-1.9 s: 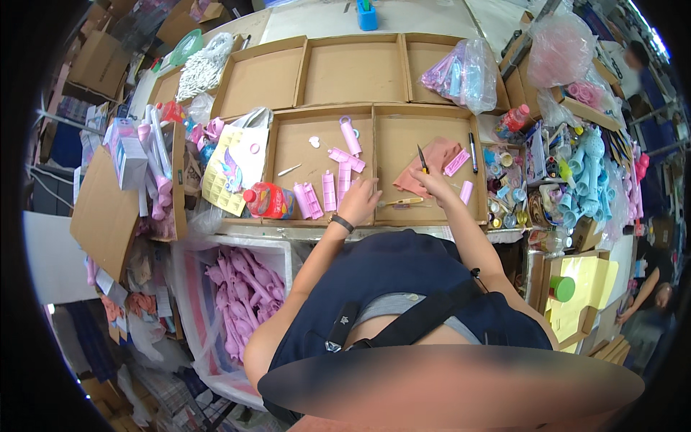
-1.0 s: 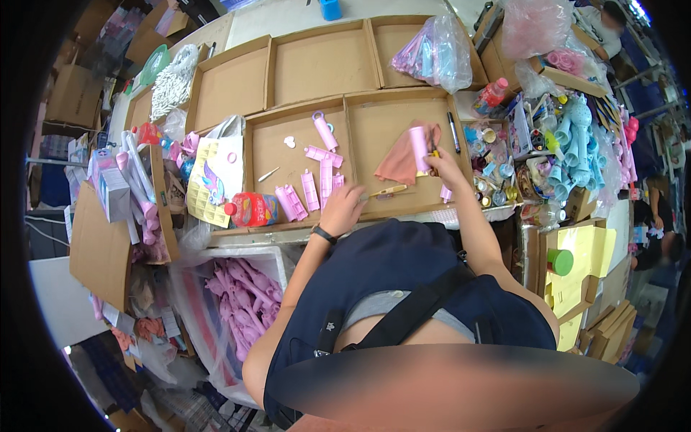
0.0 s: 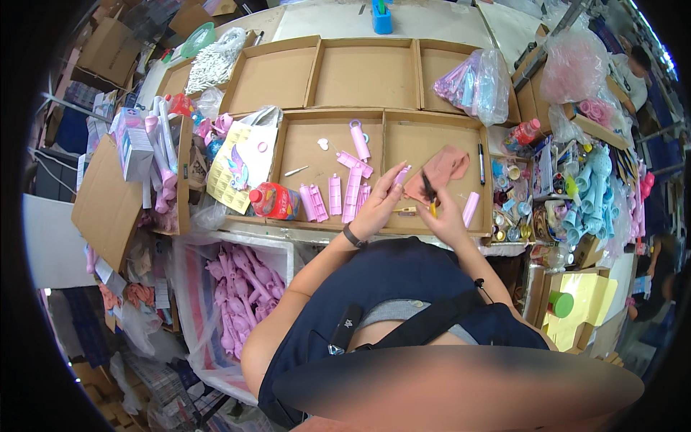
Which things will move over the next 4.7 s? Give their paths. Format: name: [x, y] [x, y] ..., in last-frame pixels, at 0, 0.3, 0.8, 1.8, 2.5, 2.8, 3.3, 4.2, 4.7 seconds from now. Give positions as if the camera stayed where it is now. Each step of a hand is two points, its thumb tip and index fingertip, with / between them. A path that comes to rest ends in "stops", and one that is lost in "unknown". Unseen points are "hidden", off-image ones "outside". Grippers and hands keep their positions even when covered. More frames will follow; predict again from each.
yellow-handled pliers: [430, 191] [423, 192] [413, 189] hidden [423, 181] [420, 183] [409, 204] [422, 192] [413, 205]
pink plastic handle shell: [399, 179] [394, 196] [393, 206] [420, 219] [408, 190] [420, 191] [395, 159] [420, 183] [396, 186]
left hand: [401, 189]/[403, 165] [399, 187]/[402, 168] [394, 185]/[401, 174] [407, 200]/[420, 192] [395, 205]/[407, 202] [400, 205]/[415, 200] [399, 182]/[393, 155] [401, 209]/[402, 209] [388, 181]/[394, 176]
right hand: [420, 206]/[424, 188] [415, 207]/[420, 190] [418, 205]/[422, 193] [406, 215]/[403, 216] [413, 199]/[416, 196] [414, 196]/[410, 190] [405, 221]/[403, 216] [416, 204]/[416, 195] [410, 222]/[408, 217]

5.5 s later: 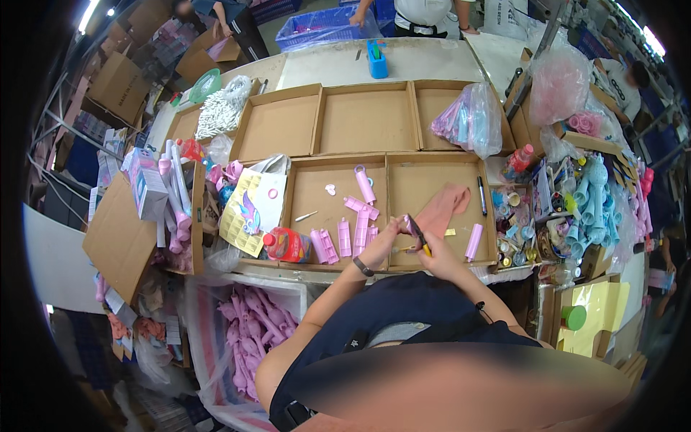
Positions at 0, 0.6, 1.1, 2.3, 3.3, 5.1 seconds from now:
yellow-handled pliers: [420, 237] [435, 224] [423, 236] [434, 225] [405, 220] [422, 224]
pink plastic handle shell: [405, 225] [424, 231] [392, 205] hidden [415, 252] [391, 224]
left hand: [391, 219]/[410, 228] [392, 220]/[415, 228] [383, 212]/[398, 203] [391, 231]/[399, 233] [413, 252]/[417, 235] [400, 231]/[394, 206]
right hand: [419, 253]/[419, 247] [429, 243]/[429, 238] [424, 253]/[424, 247] [425, 238]/[430, 228] [409, 238]/[402, 239] [413, 238]/[422, 219]

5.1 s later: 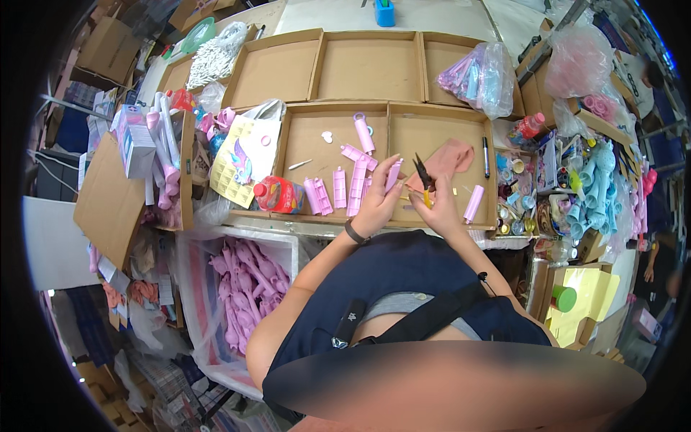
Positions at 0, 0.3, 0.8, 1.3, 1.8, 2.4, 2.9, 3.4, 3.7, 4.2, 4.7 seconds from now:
yellow-handled pliers: [424, 179] [416, 180] [426, 178] [421, 200] [417, 183] [433, 159] [479, 194] [479, 194] [478, 191] [474, 181] [440, 188]
pink plastic handle shell: [392, 177] [396, 180] [401, 174] [399, 184] [391, 148] [450, 142] stops
pink plastic handle shell: [473, 203] [473, 203] [473, 203] [473, 203] [473, 203] [473, 203] [473, 203] [470, 193] [470, 192] [467, 185] [412, 191]
left hand: [401, 186]/[396, 157] [404, 189]/[400, 163] [390, 188]/[390, 157] [385, 167]/[394, 162] [364, 161]/[365, 134] [395, 187]/[400, 184] [400, 198]/[401, 195] [397, 206]/[397, 201] [399, 207]/[397, 203] [401, 209]/[400, 204] [407, 192]/[423, 201]
right hand: [413, 193]/[425, 175] [415, 196]/[421, 177] [419, 199]/[423, 185] [419, 226]/[415, 214] [415, 204]/[415, 193] [426, 177]/[429, 168] [469, 206]/[483, 203] [465, 208]/[479, 205] [465, 207]/[479, 204] [466, 199]/[479, 192] [432, 194]/[436, 180]

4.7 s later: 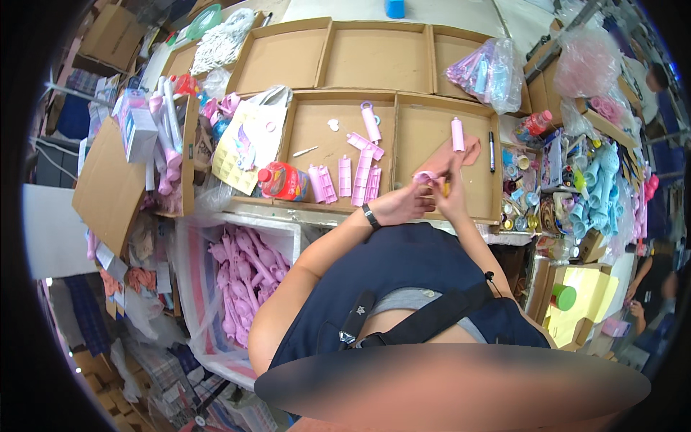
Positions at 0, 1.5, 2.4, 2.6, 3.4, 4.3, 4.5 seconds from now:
yellow-handled pliers: [447, 179] [409, 168] [402, 161] [404, 163] [421, 160] [411, 167] [419, 163]
pink plastic handle shell: [425, 178] [383, 186] [371, 186] [373, 187] [371, 172] [395, 179] [413, 167]
left hand: [415, 182]/[429, 192] [394, 164]/[397, 153] [386, 157]/[389, 148] [391, 159]/[393, 149] [383, 159]/[383, 143] [386, 158]/[396, 146] [395, 173]/[393, 148]
right hand: [438, 185]/[443, 171] [416, 186]/[419, 173] [410, 179]/[413, 165] [410, 183]/[413, 169] [414, 186]/[415, 179] [405, 186]/[414, 177] [408, 179]/[415, 174]

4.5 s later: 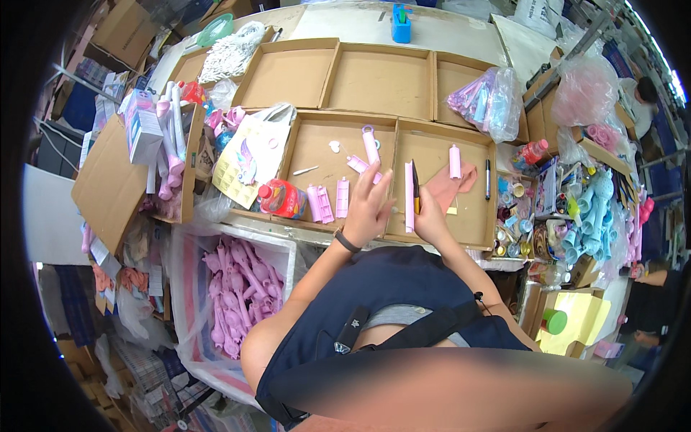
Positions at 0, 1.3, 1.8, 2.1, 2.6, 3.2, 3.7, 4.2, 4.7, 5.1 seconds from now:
yellow-handled pliers: [416, 189] [428, 190] [406, 209] [422, 208] [426, 192] [411, 197] [425, 193] [404, 222] [426, 194] [427, 185]
pink plastic handle shell: [409, 197] [404, 186] [378, 159] [395, 183] [395, 209] [383, 209] [407, 191] [371, 183] [398, 195] [410, 195]
left hand: [392, 198]/[391, 175] [400, 208]/[387, 168] [374, 172]/[353, 135] [372, 163]/[377, 149] [398, 201]/[407, 193] [390, 192]/[397, 182] [398, 201]/[390, 178] [363, 151]/[339, 133] [386, 186]/[397, 189] [403, 209]/[401, 183]
right hand: [404, 204]/[411, 200] [416, 211]/[418, 204] [405, 226]/[410, 216] [415, 229]/[417, 221] [415, 210]/[419, 204] [407, 216]/[413, 202] [413, 211]/[418, 205] [403, 245]/[403, 236] [415, 219]/[416, 210] [417, 205]/[419, 199]

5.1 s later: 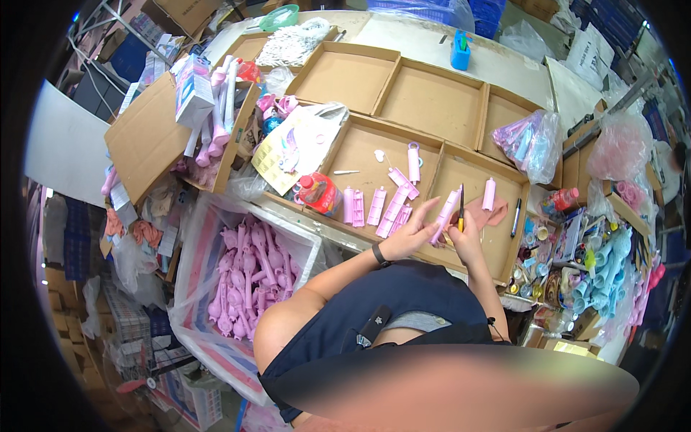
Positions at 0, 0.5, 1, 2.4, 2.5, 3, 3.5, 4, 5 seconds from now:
yellow-handled pliers: [461, 211] [444, 235] [470, 211] [467, 226] [473, 225] [508, 267] [493, 256] stops
pink plastic handle shell: [445, 216] [422, 191] [453, 218] [419, 221] [411, 219] [390, 226] [369, 248] [478, 227] hidden
left hand: [436, 227]/[439, 202] [409, 165]/[404, 147] [434, 210]/[443, 205] [420, 211]/[430, 221] [416, 210]/[424, 219] [400, 216]/[401, 218] [372, 233]/[378, 235] [450, 207]/[462, 213] [370, 212]/[342, 200]
right hand: [448, 226]/[451, 222] [438, 254]/[440, 245] [452, 226]/[456, 221] [452, 241]/[463, 231] [453, 238]/[467, 230] [488, 231]/[505, 230] [483, 192]/[492, 192] [483, 201]/[487, 197] [441, 161]/[443, 150]

